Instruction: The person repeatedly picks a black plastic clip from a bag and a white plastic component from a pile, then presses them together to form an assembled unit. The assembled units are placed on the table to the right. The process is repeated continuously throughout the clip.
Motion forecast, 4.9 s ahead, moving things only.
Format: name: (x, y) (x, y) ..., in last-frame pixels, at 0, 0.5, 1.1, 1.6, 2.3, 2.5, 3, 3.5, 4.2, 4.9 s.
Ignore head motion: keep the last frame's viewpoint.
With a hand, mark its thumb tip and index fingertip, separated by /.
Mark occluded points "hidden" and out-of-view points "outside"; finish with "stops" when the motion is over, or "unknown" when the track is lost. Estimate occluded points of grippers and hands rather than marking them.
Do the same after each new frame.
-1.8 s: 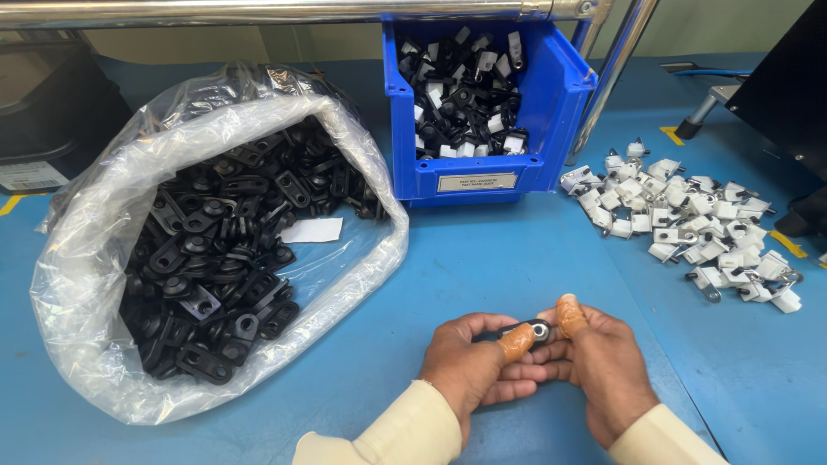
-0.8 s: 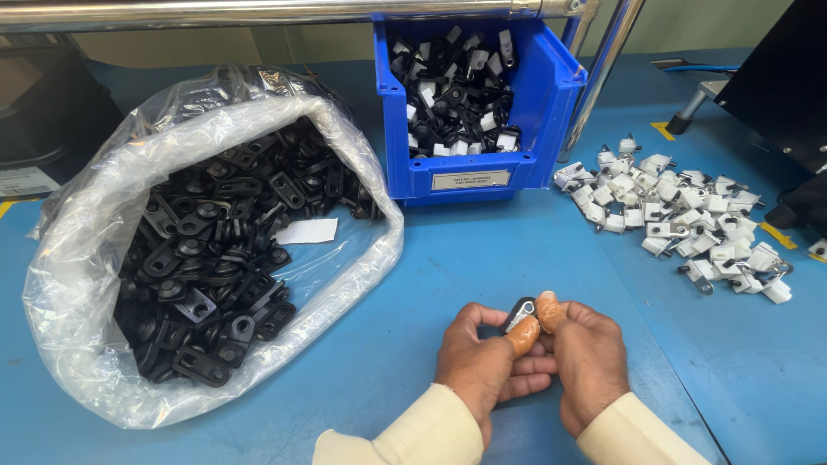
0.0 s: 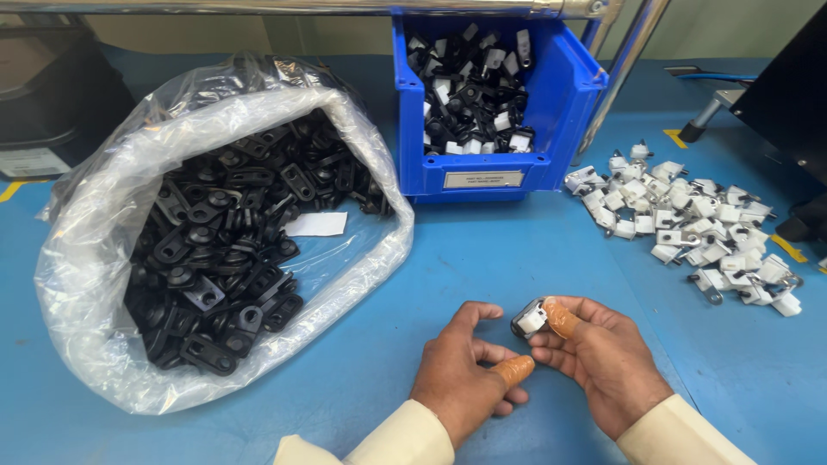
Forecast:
black clip with white component: (530, 319) (488, 367) hidden hidden hidden hidden hidden hidden hidden hidden
white plastic component with metal tab: (709, 280) (709, 280) (709, 280) (694, 293) (700, 310) (700, 307) (683, 306) (655, 305) (605, 309) (561, 286)
black plastic clip: hidden hidden hidden hidden hidden hidden (405, 261) (491, 295) (494, 308) (541, 302)
left hand: (524, 360)/(501, 312) (480, 384)/(468, 354) (460, 381)/(456, 375) (463, 376)/(457, 374) (259, 230)/(244, 210) (267, 235)/(235, 203) (408, 274)/(404, 225) (496, 320)/(474, 290) (484, 289)/(466, 289) (532, 297)/(516, 282)
right hand: (555, 312)/(540, 310) (492, 327)/(488, 336) (568, 317)/(567, 314) (690, 291)/(700, 286) (697, 320)/(710, 301) (691, 314)/(706, 296) (672, 312)/(685, 287) (644, 317)/(646, 286) (588, 319)/(595, 292) (556, 298)/(553, 276)

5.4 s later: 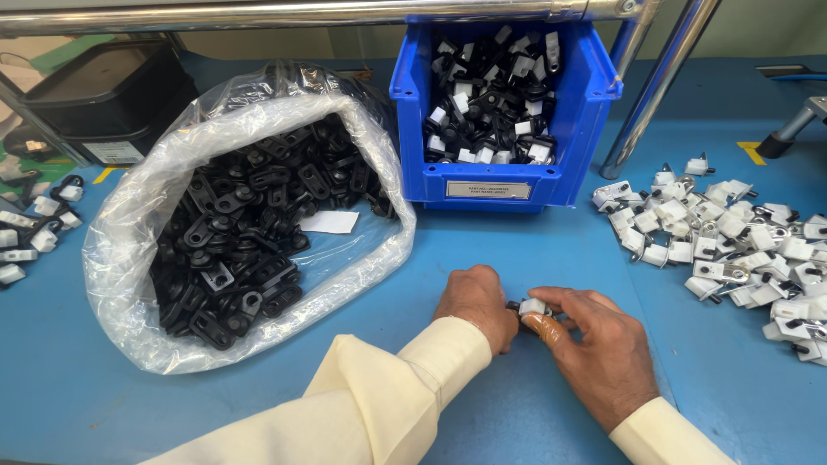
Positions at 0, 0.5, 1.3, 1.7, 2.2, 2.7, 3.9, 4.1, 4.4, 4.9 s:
white plastic component with metal tab: (532, 307) (529, 306) (525, 305) (525, 305) (520, 292) (522, 288) (525, 297) (521, 296) (523, 298) (510, 307)
black plastic clip: (516, 311) (514, 310) hidden hidden (512, 302) (528, 316) (515, 301) (515, 304) (528, 326) (503, 311)
left hand: (508, 319)/(499, 314) (506, 309)/(504, 322) (506, 306)/(498, 325) (515, 310)/(494, 306) (513, 325)/(506, 321) (522, 301)/(516, 317) (533, 316)/(507, 315) (519, 315)/(510, 321) (530, 302)/(522, 320) (524, 321)/(509, 330)
right hand: (527, 322)/(534, 292) (527, 318)/(531, 292) (521, 314)/(525, 290) (523, 316)/(518, 293) (531, 298)/(518, 278) (531, 292)/(519, 280) (525, 285)/(527, 296) (524, 285)/(525, 301) (524, 286)/(525, 299) (512, 284)/(517, 300)

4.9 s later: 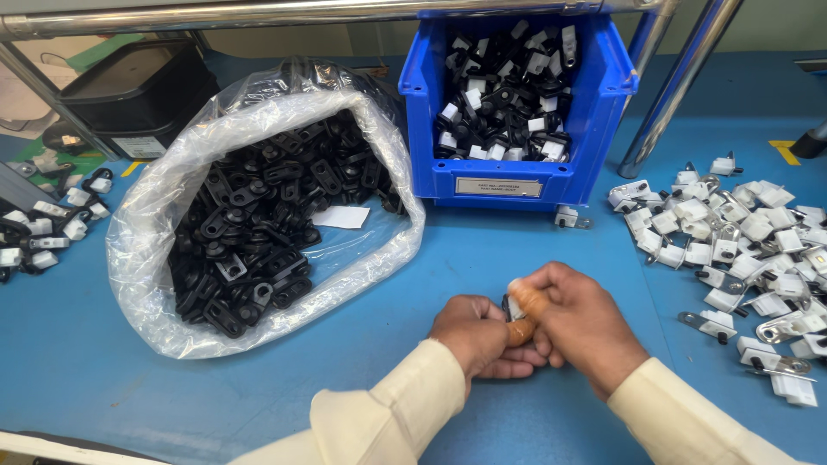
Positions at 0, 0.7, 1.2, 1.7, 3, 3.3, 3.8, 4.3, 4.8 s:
white plastic component with metal tab: (516, 305) (506, 317) (497, 322) (495, 325) (495, 316) (490, 309) (487, 312) (495, 322) (508, 329)
black plastic clip: (508, 309) (505, 327) (496, 329) (495, 327) (491, 317) (490, 317) (487, 318) (502, 323) (512, 331)
left hand: (530, 320)/(514, 328) (514, 337)/(502, 308) (507, 341)/(498, 310) (504, 343)/(492, 314) (500, 335)/(490, 308) (504, 326)/(483, 305) (495, 331)/(478, 305) (502, 337)/(484, 308) (509, 327)/(509, 322)
right hand: (518, 282)/(523, 298) (527, 313)/(524, 327) (515, 302)/(514, 335) (516, 313)/(509, 330) (524, 325)/(513, 337) (523, 322)/(513, 339) (520, 324)/(512, 333) (520, 327)/(517, 336) (553, 304)/(534, 320)

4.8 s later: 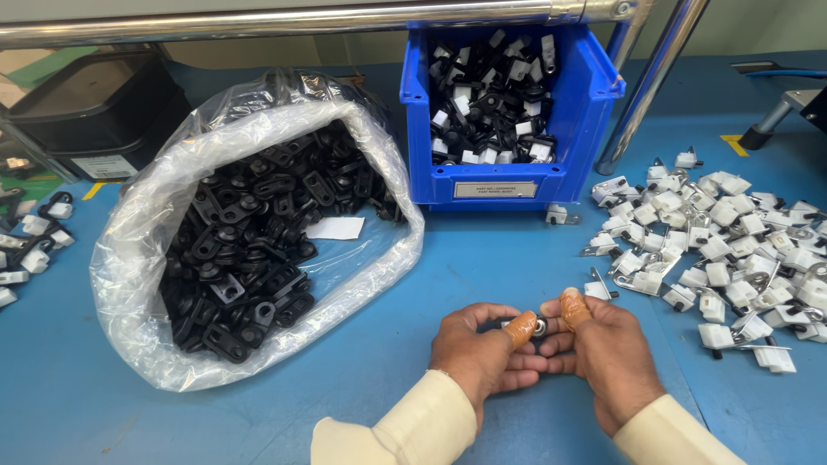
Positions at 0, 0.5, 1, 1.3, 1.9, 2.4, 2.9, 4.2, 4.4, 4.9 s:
white plastic component with metal tab: (522, 327) (529, 331) (536, 321) (538, 309) (535, 305) (534, 327) (525, 332) hidden hidden hidden
black plastic clip: (526, 328) (529, 327) (535, 317) (538, 307) (533, 301) (530, 319) (514, 333) hidden hidden hidden
white plastic component with metal tab: (597, 291) (597, 291) (597, 291) (597, 291) (597, 291) (597, 291) (597, 291) (573, 333) (580, 346) (587, 348)
left hand: (527, 324)/(522, 320) (540, 337)/(523, 338) (541, 326)/(536, 334) (538, 310)/(538, 327) (533, 304)/(532, 322) (552, 336)/(527, 314) (528, 353)/(514, 339) (279, 302)/(271, 278) (284, 304)/(280, 284) (285, 298)/(282, 277)
right hand: (562, 299)/(544, 315) (558, 305)/(542, 315) (559, 304)/(550, 321) (567, 296)/(549, 318) (554, 318)/(542, 321) (558, 311)/(551, 306) (545, 323)/(535, 329) (573, 345)/(576, 304) (575, 354)/(585, 320) (607, 359)/(610, 340)

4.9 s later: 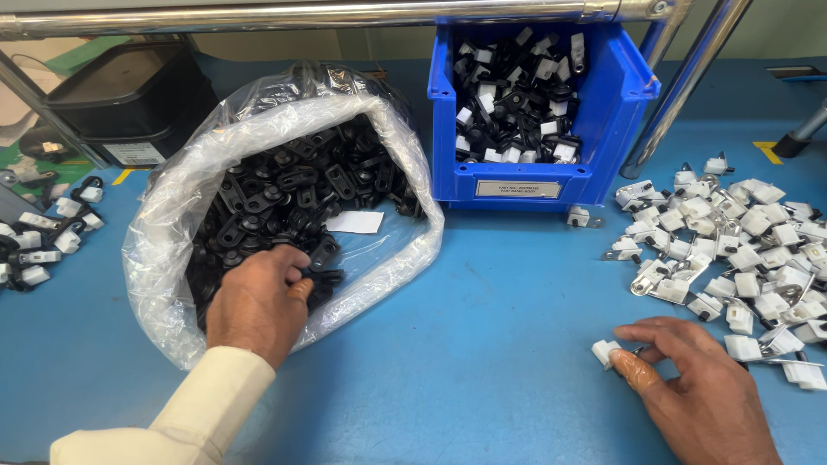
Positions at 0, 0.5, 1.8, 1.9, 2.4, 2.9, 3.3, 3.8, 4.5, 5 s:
white plastic component with metal tab: (606, 353) (614, 356) (613, 344) (602, 330) (597, 318) (579, 321) (567, 328) (566, 320) stops
black plastic clip: hidden hidden (459, 295) (484, 307) (565, 339) (563, 335) hidden hidden (565, 331) (560, 341)
left hand: (307, 288)/(304, 267) (329, 253)/(316, 242) (453, 280)/(444, 276) (475, 291)/(463, 291) (550, 324)/(534, 323) (557, 335)/(541, 347) (547, 327)/(543, 337) (552, 324)/(538, 325) (569, 331)/(549, 342) (562, 328)/(549, 338)
right hand: (628, 365)/(630, 346) (619, 376)/(621, 349) (611, 367)/(621, 329) (599, 351)/(611, 319) (593, 334)/(592, 316) (572, 329)/(582, 312) (564, 337)/(570, 315) (558, 332)/(564, 306) (568, 314)/(558, 305) (566, 320)/(559, 307)

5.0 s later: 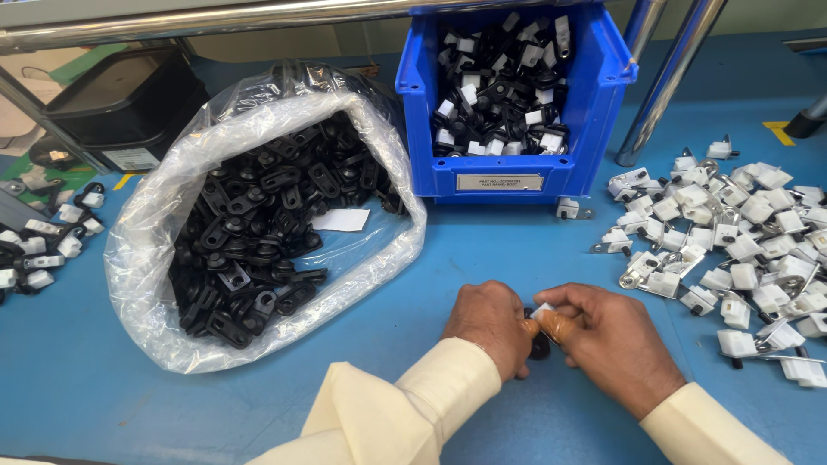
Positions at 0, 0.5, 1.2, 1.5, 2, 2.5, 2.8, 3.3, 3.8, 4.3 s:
white plastic component with metal tab: (541, 311) (536, 317) (537, 318) (530, 320) (516, 324) (525, 339) (527, 344) (535, 344) (547, 355) (539, 339)
black plastic clip: (538, 338) (532, 340) (529, 322) (530, 330) (508, 329) (523, 339) (527, 345) (533, 345) (542, 356) (540, 348)
left hand: (536, 325)/(525, 336) (531, 355)/(527, 326) (548, 336)/(530, 352) (542, 336)/(535, 358) (529, 349)/(520, 357) (540, 357)/(525, 371) (541, 359)/(529, 378) (545, 363)/(542, 378) (556, 375)/(542, 397) (555, 358)/(553, 378)
right hand: (545, 316)/(540, 303) (537, 309)/(543, 320) (545, 310)/(545, 322) (535, 310)/(540, 323) (542, 306)/(543, 333) (547, 334)/(549, 358) (554, 343)/(547, 354) (557, 349)/(555, 358) (562, 339)/(562, 363) (582, 365)/(573, 356)

